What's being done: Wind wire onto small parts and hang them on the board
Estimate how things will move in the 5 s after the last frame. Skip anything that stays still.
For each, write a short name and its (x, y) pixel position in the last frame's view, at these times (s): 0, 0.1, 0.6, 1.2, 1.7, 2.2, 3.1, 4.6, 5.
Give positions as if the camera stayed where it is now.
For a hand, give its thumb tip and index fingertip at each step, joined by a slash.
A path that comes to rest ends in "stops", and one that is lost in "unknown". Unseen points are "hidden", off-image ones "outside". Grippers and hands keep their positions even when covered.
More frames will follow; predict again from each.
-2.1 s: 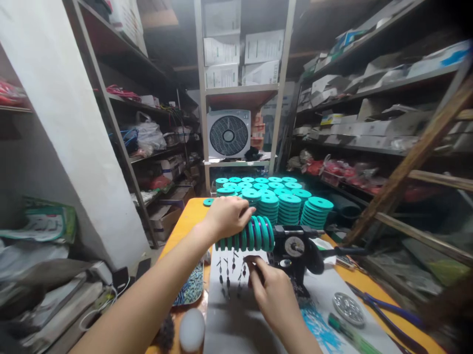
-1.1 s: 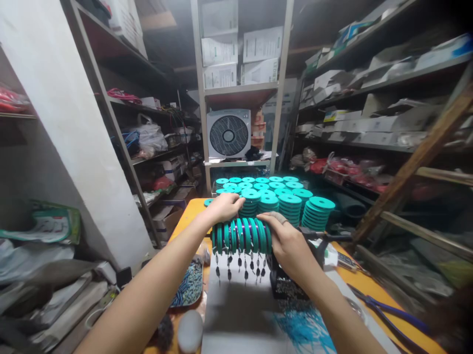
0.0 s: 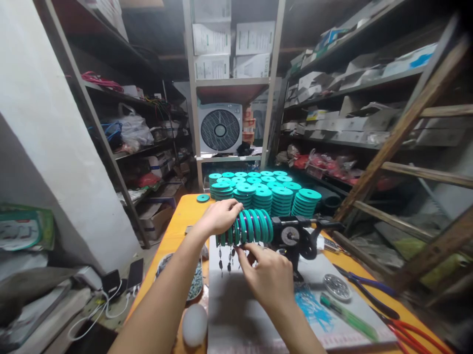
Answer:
left hand: (243, 204)/(242, 211) (243, 205)/(242, 211) (243, 204)/(242, 211) (243, 204)/(242, 211) (243, 204)/(242, 211) (244, 204)/(242, 212) (247, 205)/(245, 213) (241, 230)/(256, 222) (240, 211)/(246, 213)
right hand: (243, 249)/(242, 253) (242, 249)/(239, 253) (245, 251)/(240, 261) (240, 258)/(241, 274) (253, 261)/(248, 253) (233, 245)/(230, 240) (283, 254)/(276, 245) (280, 219)/(262, 208) (275, 214)/(256, 209)

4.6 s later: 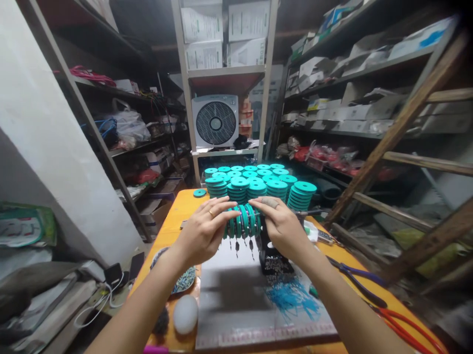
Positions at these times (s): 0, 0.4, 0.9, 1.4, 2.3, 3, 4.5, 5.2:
row of teal foam spools with line rigs: (235, 221) (232, 220) (234, 222) (234, 222) (224, 220) (223, 220) (226, 220) (233, 221)
left hand: (224, 224)/(240, 216) (223, 205)/(231, 207) (225, 236)/(229, 211) (223, 234)/(225, 212) (221, 235)/(218, 205) (220, 235)/(217, 204) (221, 234)/(218, 209) (230, 237)/(228, 209)
right hand: (266, 212)/(249, 201) (263, 207)/(245, 203) (301, 256)/(296, 255) (303, 271)/(303, 275) (224, 219)/(221, 210) (226, 222)/(218, 216) (227, 238)/(215, 228) (306, 270)/(302, 271)

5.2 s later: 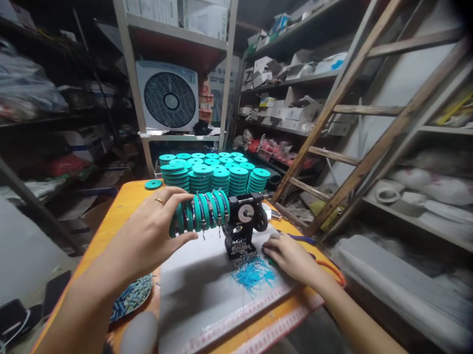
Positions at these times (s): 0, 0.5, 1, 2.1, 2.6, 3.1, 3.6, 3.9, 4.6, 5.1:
left hand: (196, 232)/(193, 199) (194, 230)/(191, 195) (194, 230)/(194, 198) (191, 225)/(192, 198) (190, 226)/(189, 196) (189, 226)/(190, 200) (188, 227)/(188, 201) (188, 226)/(189, 200) (176, 242)/(188, 197) (176, 234)/(184, 193)
right hand: (267, 247)/(263, 249) (261, 245)/(255, 248) (262, 247)/(255, 250) (197, 213)/(196, 211) (191, 212)/(192, 213) (198, 216)/(195, 219) (206, 231)/(188, 223) (207, 237)/(191, 224) (262, 251)/(259, 255) (263, 266)/(262, 272)

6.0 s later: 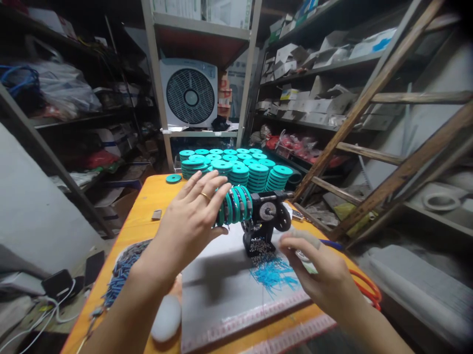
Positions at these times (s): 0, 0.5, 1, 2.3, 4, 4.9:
row of teal foam spools with line rigs: (220, 206) (221, 204) (219, 204) (217, 206) hidden (208, 211)
right hand: (289, 252)/(282, 246) (253, 212)/(251, 200) (247, 213)/(244, 204) (246, 231)/(233, 218) (281, 253)/(279, 256) (205, 208)/(198, 202)

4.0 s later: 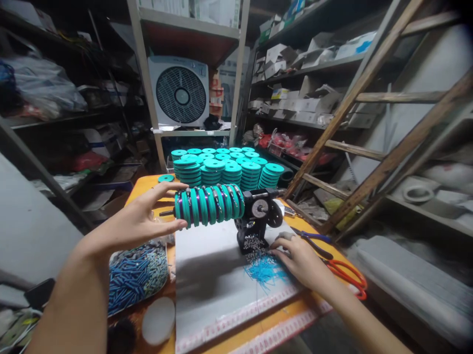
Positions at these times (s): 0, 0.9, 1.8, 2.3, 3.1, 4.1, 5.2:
row of teal foam spools with line rigs: hidden (198, 209) (201, 209) (201, 209) (208, 207) (205, 207) (198, 210)
right hand: (273, 248)/(271, 251) (195, 207)/(188, 202) (200, 218)/(187, 211) (205, 227)/(187, 216) (252, 256)/(251, 261) (245, 255)/(237, 255) (179, 209)/(171, 204)

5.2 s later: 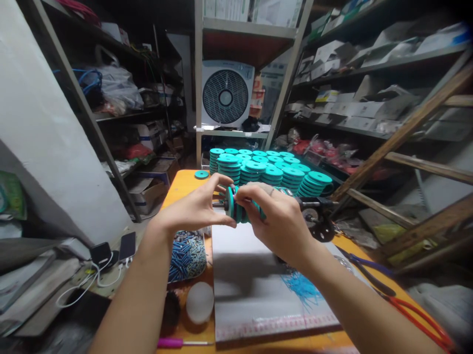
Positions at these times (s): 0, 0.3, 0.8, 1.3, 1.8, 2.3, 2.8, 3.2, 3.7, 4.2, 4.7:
left hand: (239, 225)/(236, 189) (238, 226)/(235, 192) (239, 226)/(235, 191) (238, 222)/(236, 190) (273, 223)/(282, 187) (275, 221)/(280, 182) (285, 222)/(292, 182) (291, 222)/(287, 178) (300, 217)/(290, 185) stops
right hand: (246, 201)/(237, 196) (250, 203)/(243, 200) (252, 211)/(236, 200) (257, 225)/(238, 207) (296, 268)/(289, 272) (301, 269)/(288, 270) (304, 270)/(290, 267) (312, 264)/(304, 264) (317, 200)/(306, 203) (312, 199)/(302, 205) (310, 204)/(303, 209)

